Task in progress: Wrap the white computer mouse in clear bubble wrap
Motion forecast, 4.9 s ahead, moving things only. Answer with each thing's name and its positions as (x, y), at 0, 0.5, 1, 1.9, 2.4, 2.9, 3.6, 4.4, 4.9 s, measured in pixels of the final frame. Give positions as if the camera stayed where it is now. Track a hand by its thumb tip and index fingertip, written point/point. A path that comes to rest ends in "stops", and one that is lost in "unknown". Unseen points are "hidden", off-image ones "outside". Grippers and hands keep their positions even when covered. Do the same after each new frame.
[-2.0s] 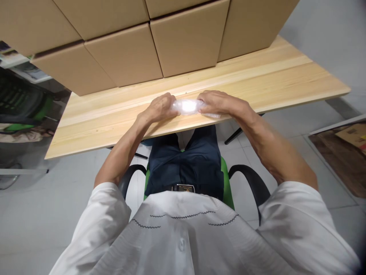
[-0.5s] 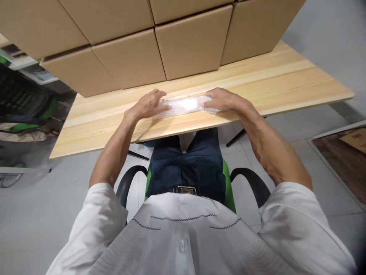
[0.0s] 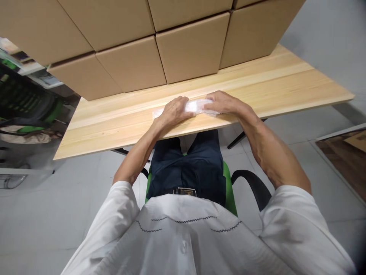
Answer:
white mouse in clear bubble wrap: (192, 107) (191, 109) (192, 111) (192, 111) (189, 111) (188, 112) (193, 114) (181, 99) (175, 100)
left hand: (192, 114)/(189, 104) (189, 119)/(189, 107) (191, 120)/(183, 113) (186, 120)/(182, 117) (186, 120)/(182, 117) (189, 125)/(187, 102) (188, 111)/(185, 97) (181, 90)/(180, 88) (167, 87)/(178, 94)
right hand: (201, 110)/(210, 107) (198, 108)/(209, 108) (199, 110)/(208, 109) (199, 113)/(208, 111) (189, 117)/(198, 112) (185, 117)/(197, 112) (180, 109)/(190, 111) (169, 93)/(182, 99) (171, 98)/(175, 94)

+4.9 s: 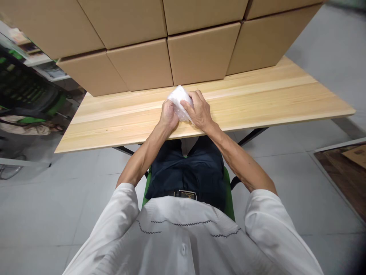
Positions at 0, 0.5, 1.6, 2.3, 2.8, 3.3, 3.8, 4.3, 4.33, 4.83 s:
white mouse in clear bubble wrap: (180, 102) (175, 100) (177, 99) (179, 101) (186, 103) (188, 104) (187, 105) (188, 107) (188, 107) (192, 102)
left hand: (174, 88)/(184, 96) (173, 86)/(181, 95) (188, 104)/(178, 99) (188, 105)/(178, 98) (196, 110)/(187, 98) (197, 112)/(190, 103) (197, 114)/(193, 109) (194, 119)/(193, 116) (194, 119)/(193, 116) (192, 112)/(190, 112)
right hand: (177, 100)/(181, 96) (172, 104)/(176, 101) (180, 111)/(179, 88) (185, 110)/(186, 102) (181, 103)/(183, 96) (181, 106)/(186, 97) (184, 108)/(188, 99) (183, 111)/(184, 96) (184, 111)/(185, 96) (187, 108)/(188, 92)

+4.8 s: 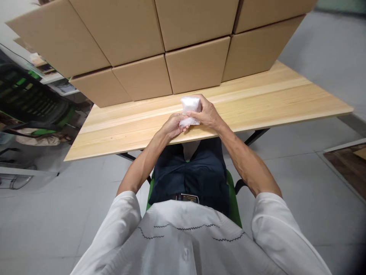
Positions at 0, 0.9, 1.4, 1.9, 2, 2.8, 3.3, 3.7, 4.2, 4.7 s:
white mouse in clear bubble wrap: (190, 108) (189, 111) (184, 107) (184, 106) (185, 106) (183, 107) (183, 106) (182, 105) (183, 107) (183, 108)
left hand: (191, 117)/(189, 118) (191, 118)/(191, 115) (191, 113)/(186, 112) (188, 110)/(185, 96) (189, 110)/(187, 97) (186, 109)/(182, 99) (185, 110)/(180, 102) (186, 107)/(178, 104) (187, 108)/(180, 100) (184, 113)/(182, 99)
right hand: (186, 114)/(186, 99) (186, 118)/(185, 104) (183, 113)/(182, 101) (181, 111)/(180, 103) (180, 111)/(180, 104) (189, 117)/(184, 112) (192, 112)/(188, 112) (190, 118)/(186, 112) (193, 116)/(190, 114) (193, 117)/(189, 116)

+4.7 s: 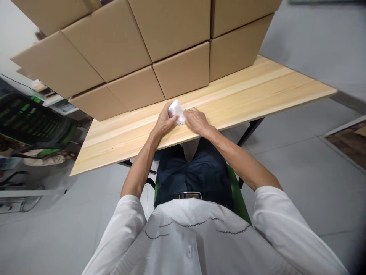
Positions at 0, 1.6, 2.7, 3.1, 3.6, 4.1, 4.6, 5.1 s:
white mouse in clear bubble wrap: (177, 112) (175, 108) (171, 97) stops
left hand: (179, 116)/(175, 103) (176, 113)/(172, 100) (169, 108)/(168, 105) (168, 109)/(169, 106) (177, 111)/(179, 107) (175, 112)/(177, 107) (149, 94)/(152, 101) (148, 95)/(150, 103)
right hand: (187, 118)/(184, 118) (179, 121)/(177, 118) (172, 108)/(171, 107) (175, 107)/(174, 105) (184, 102)/(181, 104) (183, 104)/(182, 107) (184, 102)/(181, 105) (184, 101)/(181, 105)

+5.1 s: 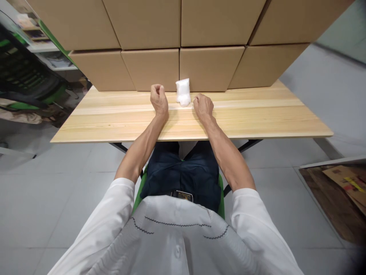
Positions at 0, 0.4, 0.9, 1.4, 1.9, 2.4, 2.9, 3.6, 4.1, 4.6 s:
white mouse in clear bubble wrap: (184, 92) (184, 92) (184, 90) (186, 94) (190, 93) (187, 103) (189, 104) (188, 107) stops
left hand: (162, 79)/(162, 88) (163, 80)/(163, 89) (168, 89)/(167, 91) unknown
right hand: (197, 99)/(192, 101) (196, 98)/(192, 99) (181, 108)/(179, 107) (185, 104)/(184, 106) (184, 97)/(189, 97) (189, 104)/(192, 99) (196, 98)/(193, 97) (193, 105)/(190, 106) (185, 116)/(187, 109) unknown

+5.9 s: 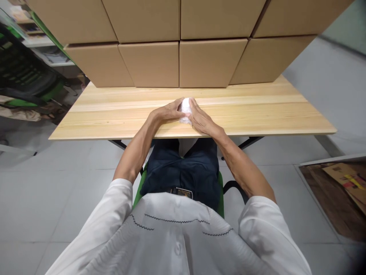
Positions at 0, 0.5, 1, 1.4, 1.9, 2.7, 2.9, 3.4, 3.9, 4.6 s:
left hand: (190, 118)/(188, 107) (185, 122)/(192, 104) (182, 122)/(190, 104) (186, 100)/(187, 86) (190, 105)/(195, 100) (180, 84)/(175, 78) (199, 107)/(193, 93) (188, 109)/(190, 97) (183, 108)/(179, 91) (164, 84)/(162, 100)
right hand: (184, 114)/(187, 99) (181, 121)/(189, 100) (181, 123)/(189, 101) (183, 126)/(181, 107) (181, 130)/(176, 113) (210, 101)/(208, 108) (207, 104)/(206, 110) (201, 110)/(200, 114) stops

